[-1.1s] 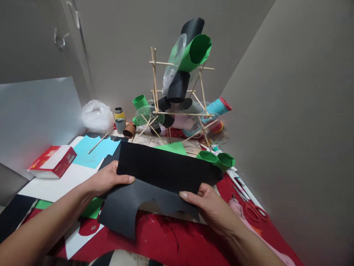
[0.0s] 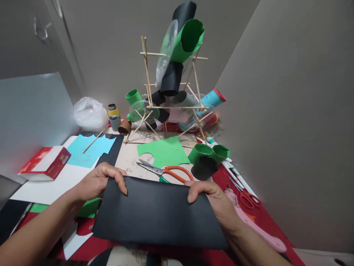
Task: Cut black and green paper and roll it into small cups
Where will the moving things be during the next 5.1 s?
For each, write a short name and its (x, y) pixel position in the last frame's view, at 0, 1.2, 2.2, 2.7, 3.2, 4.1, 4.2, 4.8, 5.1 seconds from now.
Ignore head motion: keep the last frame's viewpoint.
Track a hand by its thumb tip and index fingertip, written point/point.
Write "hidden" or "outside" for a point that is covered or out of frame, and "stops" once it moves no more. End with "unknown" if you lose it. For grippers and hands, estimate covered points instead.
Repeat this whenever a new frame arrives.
black paper sheet, rolled into a tube: (158, 212) (152, 206) (173, 165) (162, 161) (161, 162) (150, 183) (149, 185) (154, 197) (149, 241)
left hand: (125, 185)/(126, 194) (166, 188)/(154, 196) (135, 127)/(143, 134) (159, 155)/(158, 150) (156, 152)/(156, 148) (146, 145)/(137, 149) (148, 147)/(142, 152) (144, 152)/(136, 153) unknown
right hand: (187, 194)/(191, 202) (173, 179)/(176, 188) (193, 161)/(191, 174) (177, 160)/(170, 175) (170, 164)/(168, 180) (162, 183)/(167, 196) (163, 186)/(165, 198) (174, 203)/(170, 206) (172, 238)/(176, 236)

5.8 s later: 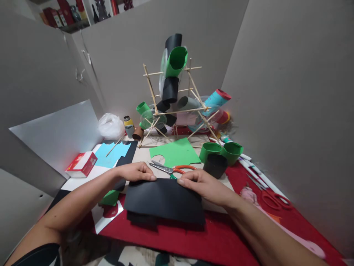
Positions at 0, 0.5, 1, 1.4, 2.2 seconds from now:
black paper sheet, rolled into a tube: (164, 201) (165, 166) (160, 172) (160, 170) (143, 164)
left hand: (157, 181)/(146, 186) (129, 143)/(132, 148) (151, 161)/(153, 169) (152, 164)/(155, 164) (140, 165)/(139, 158)
right hand: (175, 182)/(183, 195) (181, 163)/(180, 171) unknown

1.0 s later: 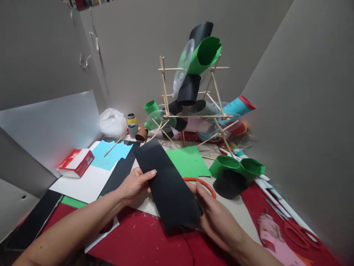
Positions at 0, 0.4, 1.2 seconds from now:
black paper sheet, rolled into a tube: (168, 186) (167, 183) (146, 171)
scissors with orange and green handles: (198, 183) (191, 186) (183, 189)
left hand: (159, 172)/(159, 180) (159, 175)/(161, 174) (143, 172)/(142, 163)

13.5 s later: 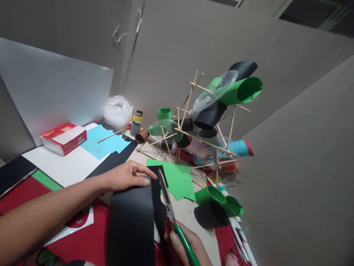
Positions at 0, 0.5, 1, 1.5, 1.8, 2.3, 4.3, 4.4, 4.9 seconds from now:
black paper sheet, rolled into a tube: (133, 222) (153, 198) (142, 204) (141, 202) (141, 202) (129, 195) (165, 202) (171, 198) (174, 198)
black paper offcut with curved notches: (158, 199) (158, 199) (161, 184) (128, 149) (111, 130) (103, 133) stops
scissors with orange and green handles: (171, 218) (189, 213) (188, 213) (190, 208) (174, 201) (173, 203) (194, 201) stops
left hand: (152, 182)/(156, 178) (137, 160)/(135, 162) (151, 173)/(145, 164) unknown
right hand: (169, 226)/(168, 240) (180, 207)/(176, 221) (174, 213)/(177, 218) (180, 208)/(175, 210) (177, 211)/(175, 201) (176, 209)/(179, 203) (175, 210)/(171, 225) (184, 209)/(181, 232) (183, 200)/(184, 218)

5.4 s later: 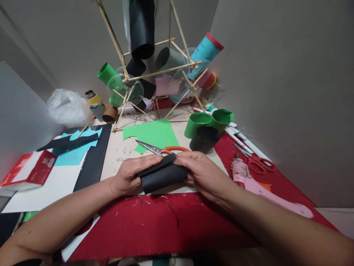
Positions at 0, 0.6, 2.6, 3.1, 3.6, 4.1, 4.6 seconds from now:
black paper sheet, rolled into a tube: (163, 174) (158, 169) (198, 154) (179, 159) (155, 187) (153, 193) (155, 193)
left hand: (152, 177)/(162, 162) (156, 177)/(158, 168) (134, 157)/(131, 156) (131, 170)/(136, 165) (148, 191)/(148, 199) (146, 195)/(147, 205) (148, 197)/(148, 205)
right hand: (171, 161)/(183, 170) (171, 160)/(169, 164) (188, 157)/(187, 162) (175, 165)/(178, 165) (157, 191)/(164, 192) (158, 200)/(164, 200) (159, 189)/(162, 187)

